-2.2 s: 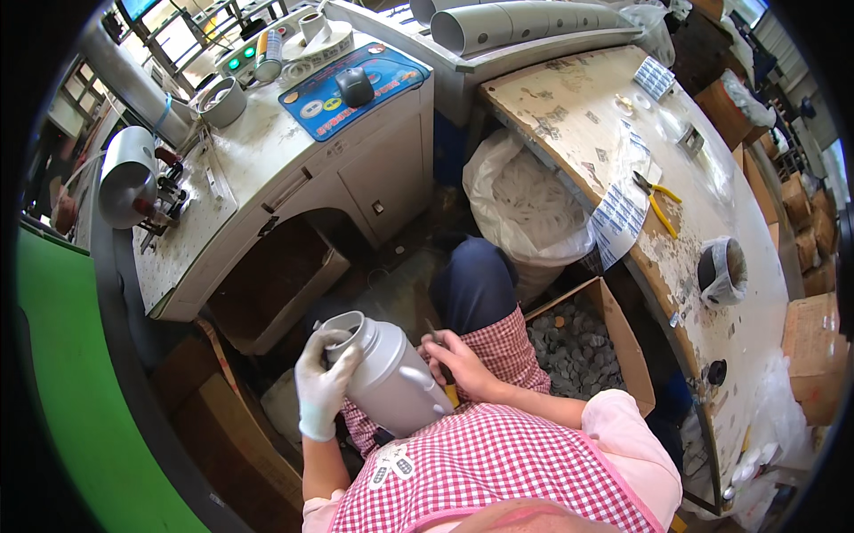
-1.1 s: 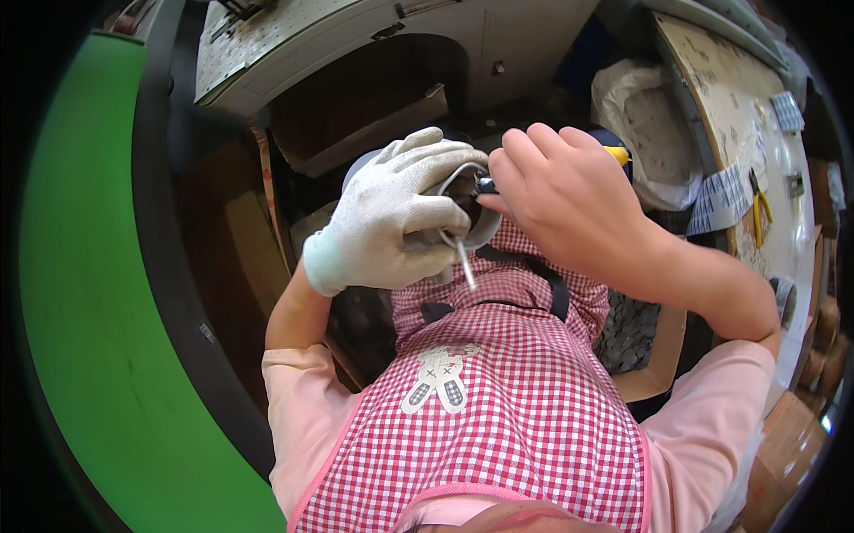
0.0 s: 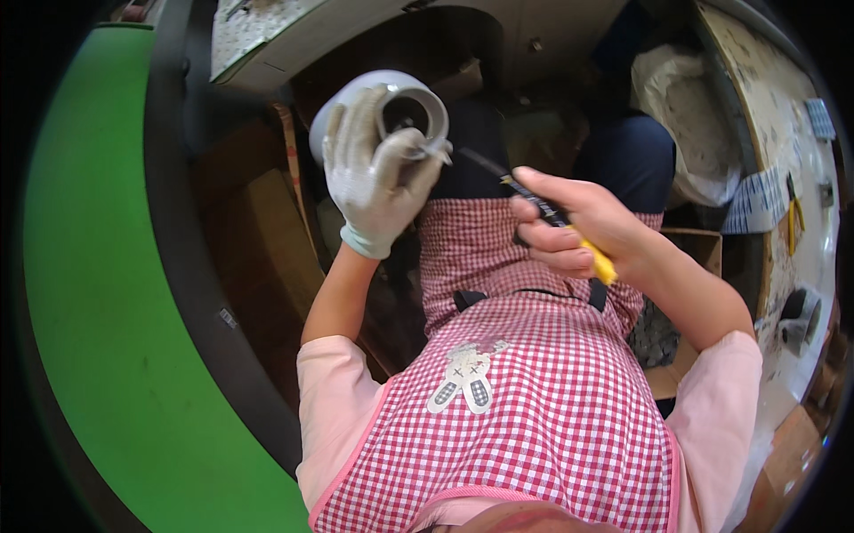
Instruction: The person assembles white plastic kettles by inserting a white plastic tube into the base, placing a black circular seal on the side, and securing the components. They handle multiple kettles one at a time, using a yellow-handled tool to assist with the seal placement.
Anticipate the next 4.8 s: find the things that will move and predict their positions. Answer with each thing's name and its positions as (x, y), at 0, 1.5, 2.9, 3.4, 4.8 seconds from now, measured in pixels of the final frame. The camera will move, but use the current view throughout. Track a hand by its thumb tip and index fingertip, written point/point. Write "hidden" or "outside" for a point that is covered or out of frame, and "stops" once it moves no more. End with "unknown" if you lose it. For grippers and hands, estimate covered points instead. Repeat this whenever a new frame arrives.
white plastic kettle body: (380, 120) (477, 111) (413, 138) (417, 138) (498, 125)
yellow and black handled knife: (554, 217) (783, 167) stops
left hand: (437, 145)/(415, 141) (528, 186)/(477, 76) (518, 201)/(495, 114) (564, 137)/(544, 54) (440, 157)/(454, 142)
right hand: (527, 165)/(527, 212) (585, 171)/(552, 112) (536, 187)/(528, 174) (582, 119)/(575, 104) (664, 260)/(664, 253)

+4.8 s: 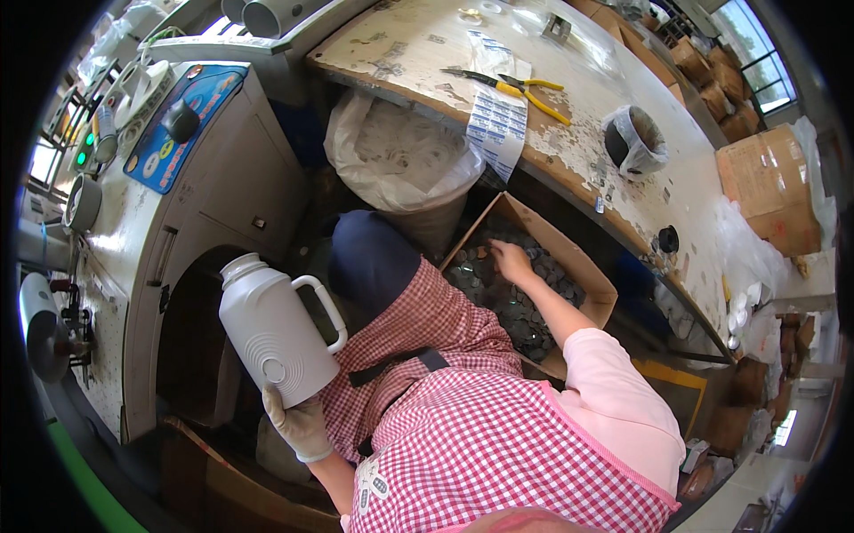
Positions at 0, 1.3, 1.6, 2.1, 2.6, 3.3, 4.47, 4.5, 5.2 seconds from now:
white plastic kettle body: (276, 333) (247, 372) (252, 367) (256, 369) (253, 370) (244, 381) (246, 376) (246, 377) (239, 385)
yellow and black handled knife: (488, 81) (488, 81) (488, 81) (488, 81) (488, 81) (484, 83) (288, 368) (286, 370) (336, 358)
black circular seal: hidden (286, 373) (286, 377) (294, 384) (277, 398) (256, 410) (250, 375) (250, 376) (255, 368)
left hand: (266, 393)/(266, 371) (270, 400)/(264, 380) (278, 398)/(268, 380) (285, 395)/(267, 384) (266, 409)/(256, 389) (263, 412)/(245, 395) (253, 401)/(254, 379) (253, 401)/(254, 379) (266, 385)/(268, 369)
right hand: (492, 250)/(489, 243) (287, 369)/(278, 359) (286, 371)/(291, 365) (292, 378)/(311, 376) (281, 398)/(291, 355) (450, 82)/(451, 84) (303, 371)/(255, 374) (301, 372)/(252, 375) (311, 367)/(262, 366)

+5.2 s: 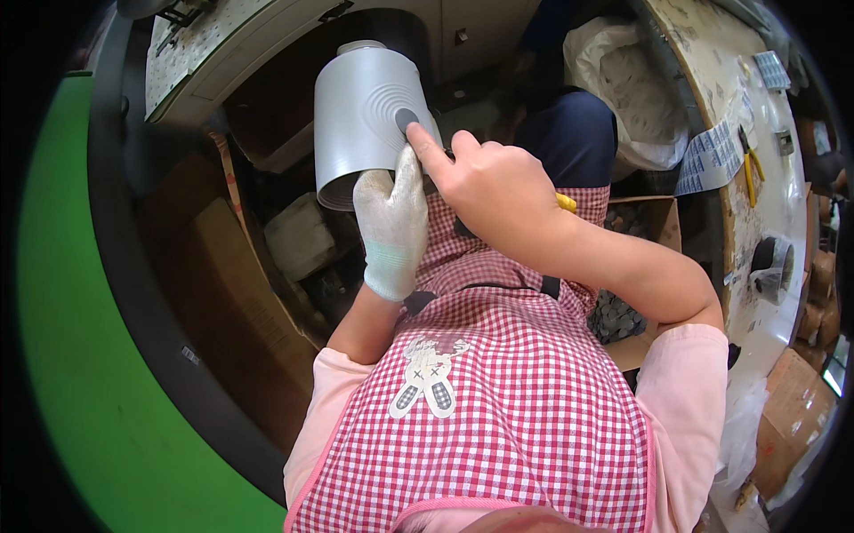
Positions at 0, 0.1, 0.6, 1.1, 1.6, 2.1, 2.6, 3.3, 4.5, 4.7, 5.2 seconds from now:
white plastic kettle body: (371, 123) (367, 123) (459, 107) (479, 103) (87, 140) hidden hidden outside hidden hidden hidden
white plastic kettle body: hidden hidden hidden hidden hidden hidden outside outside (429, 94) (445, 151) (450, 197)
yellow and black handled knife: (514, 180) (508, 178) (584, 82) (613, 72) (735, 113) stops
black circular seal: (407, 121) (397, 120) (434, 153) (477, 172) (94, 145) hidden hidden hidden hidden hidden hidden
left hand: (410, 144)/(415, 136) (396, 146)/(406, 137) (427, 161)/(424, 136) (443, 156)/(438, 117) (138, 183)/(112, 183) unknown
right hand: (464, 169)/(418, 126) (450, 167)/(413, 128) (593, 41)/(549, 35) (606, 37)/(571, 35) (675, 5)/outside unknown

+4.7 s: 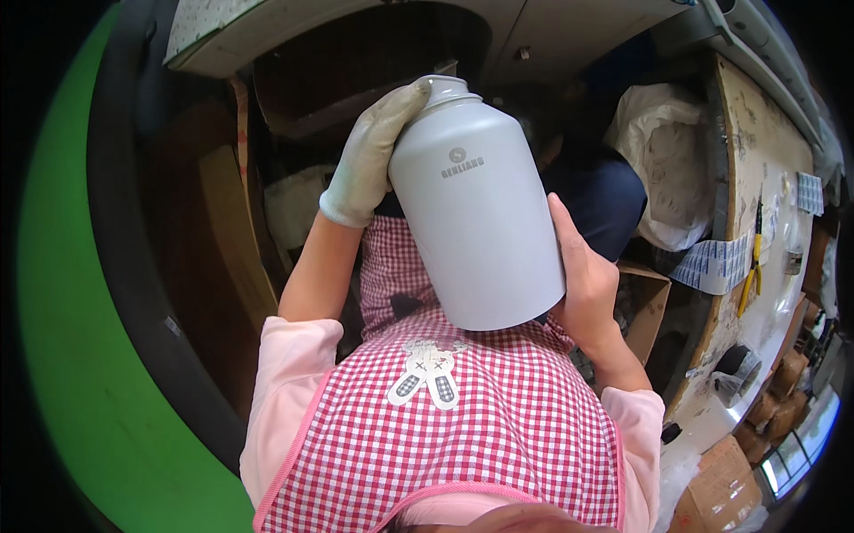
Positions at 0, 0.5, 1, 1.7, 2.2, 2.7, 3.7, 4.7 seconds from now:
white plastic kettle body: (478, 211) (467, 252) (470, 253) (706, 43) hidden hidden hidden hidden
left hand: (415, 85)/(451, 89) (445, 130)/(473, 132) (444, 129)/(474, 133) (426, 130)/(424, 121) (425, 144)/(427, 135) (433, 145)/(436, 137) (450, 134)/(443, 120) (192, 241)/(202, 243)
right hand: (537, 251)/(553, 196) (511, 299)/(541, 250) (514, 299)/(544, 250) (754, 128)/(734, 122) unknown

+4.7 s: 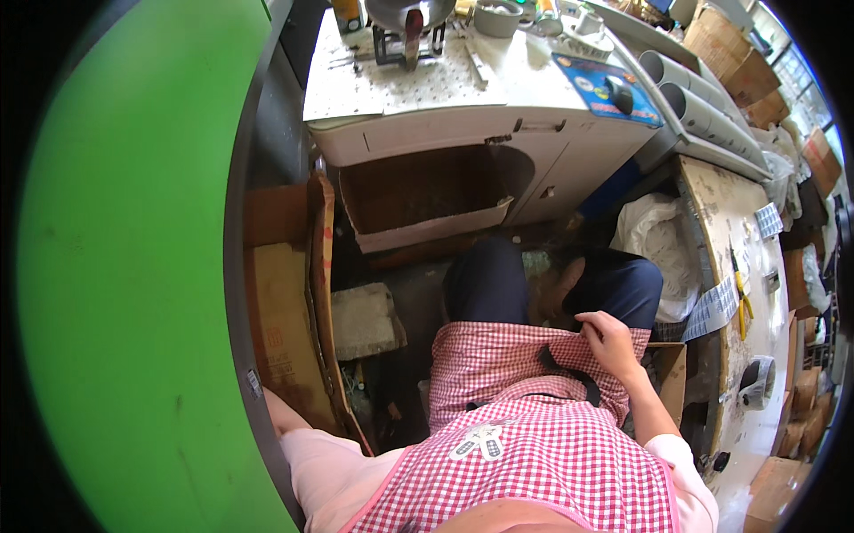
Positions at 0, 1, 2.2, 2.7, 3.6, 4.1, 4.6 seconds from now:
white plastic kettle body: hidden (600, 336) (554, 272) (539, 306) (497, 286) (489, 194) (471, 271)
yellow and black handled knife: (737, 270) (737, 270) (730, 261) (582, 301) (576, 359) (683, 272) (736, 278)
thin white plastic tube piece: hidden (555, 250) (540, 341) (544, 351) (547, 375) (510, 243) hidden
left hand: (226, 327)/(233, 335) (550, 255)/(562, 217) (567, 339)/(551, 283) (548, 353)/(553, 316) (538, 338)/(535, 333) (502, 229)/(487, 190) (427, 218)/(422, 223)
right hand: (586, 325)/(581, 317) (637, 300)/(620, 283) (727, 242)/(723, 238) (590, 301)/(591, 290) (543, 340)/(560, 364) (690, 251)/(676, 260) (708, 257)/(712, 254)

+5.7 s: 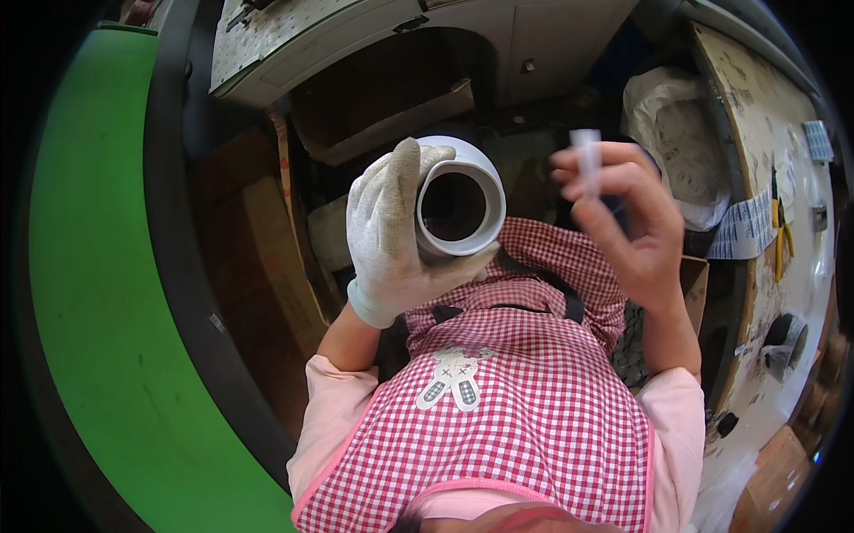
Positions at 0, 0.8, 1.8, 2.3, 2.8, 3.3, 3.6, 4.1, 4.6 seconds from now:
white plastic kettle body: outside outside outside outside outside (728, 115) (741, 131) (729, 116) hidden
white plastic kettle body: (447, 197) (446, 191) (529, 174) (524, 179) (526, 180) (529, 175) (529, 174) (529, 176) (535, 183)
left hand: (490, 242)/(414, 137) (502, 268)/(466, 174) (473, 209)/(503, 172) (475, 217)/(503, 181) (470, 217)/(498, 181) (475, 207)/(493, 172) (477, 203)/(493, 169) (477, 205)/(493, 171) (481, 210)/(504, 180)
right hand: (572, 217)/(576, 172) (505, 261)/(486, 245) outside outside (670, 47)/outside (746, 192)/(779, 148) (751, 206)/(787, 164) (748, 195)/(777, 145) unknown

